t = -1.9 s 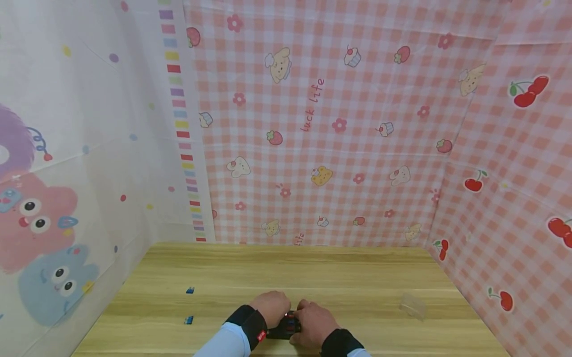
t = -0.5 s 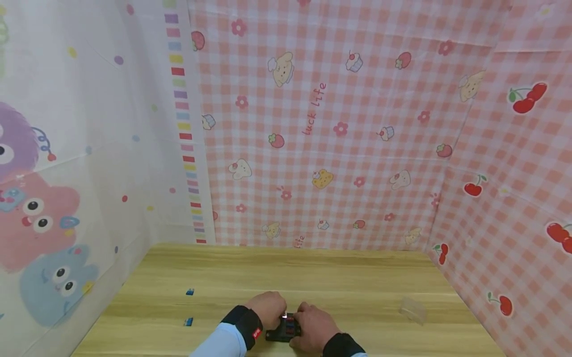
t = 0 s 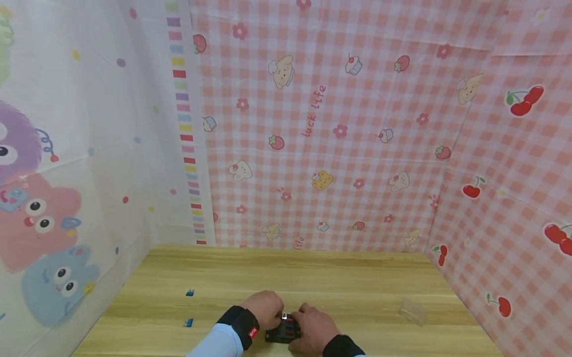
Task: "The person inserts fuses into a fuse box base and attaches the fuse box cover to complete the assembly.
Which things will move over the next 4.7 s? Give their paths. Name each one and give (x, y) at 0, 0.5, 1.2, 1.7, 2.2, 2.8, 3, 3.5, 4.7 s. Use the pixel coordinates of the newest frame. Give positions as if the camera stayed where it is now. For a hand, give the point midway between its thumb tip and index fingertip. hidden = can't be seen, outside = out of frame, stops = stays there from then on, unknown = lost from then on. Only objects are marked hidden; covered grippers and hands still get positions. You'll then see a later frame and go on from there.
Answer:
left hand: (276, 313) (270, 307) (255, 297) (244, 293) (230, 290) (219, 289) (217, 287) (207, 288) (194, 288)

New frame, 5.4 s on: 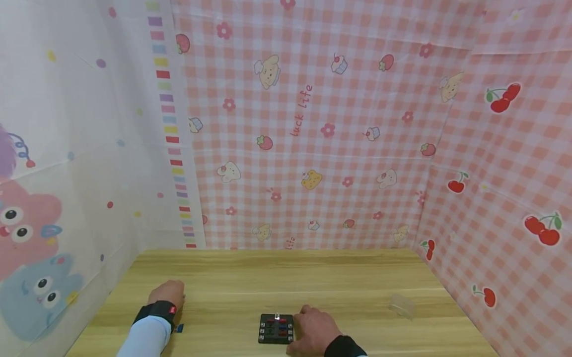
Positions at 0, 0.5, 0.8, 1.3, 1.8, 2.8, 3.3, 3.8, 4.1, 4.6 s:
small blue blade fuse: hidden hidden hidden hidden hidden hidden hidden (220, 285) (228, 284) (241, 288)
left hand: (185, 291) (187, 292) (188, 291) (190, 292) (188, 290) (192, 289) (203, 286) (219, 282) (228, 282) (241, 284)

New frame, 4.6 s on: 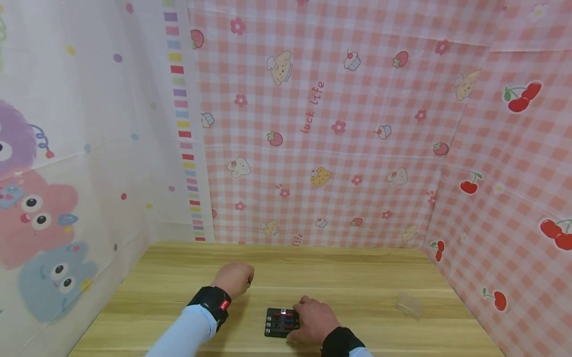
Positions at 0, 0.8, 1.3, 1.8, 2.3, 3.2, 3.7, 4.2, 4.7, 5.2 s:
small blue blade fuse: (249, 282) (261, 288) (263, 290) (267, 293) (272, 297) (276, 308) hidden hidden hidden hidden
left hand: (249, 279) (260, 285) (263, 287) (266, 290) (271, 294) (275, 306) (275, 310) stops

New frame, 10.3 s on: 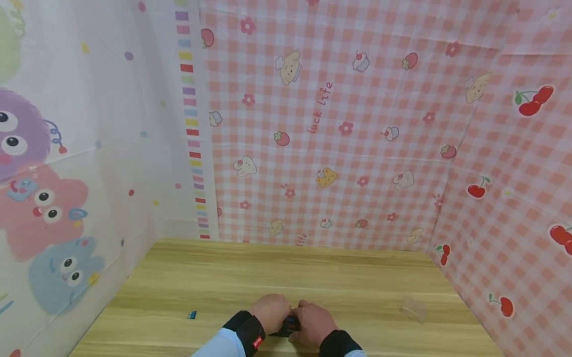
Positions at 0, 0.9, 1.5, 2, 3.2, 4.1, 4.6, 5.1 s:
left hand: (281, 313) (281, 314) (280, 314) (281, 313) (273, 309) (253, 295) (238, 293) (221, 294)

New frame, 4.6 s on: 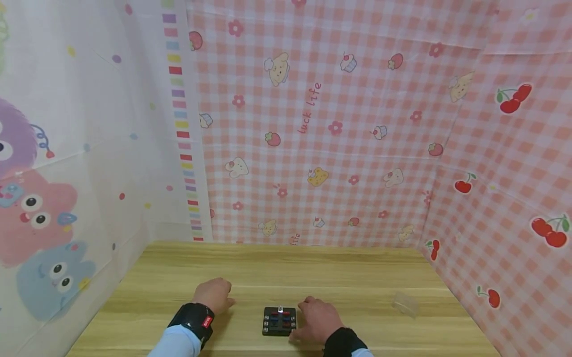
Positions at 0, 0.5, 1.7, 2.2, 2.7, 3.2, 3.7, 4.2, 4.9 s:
left hand: (232, 294) (214, 296) (192, 300) unknown

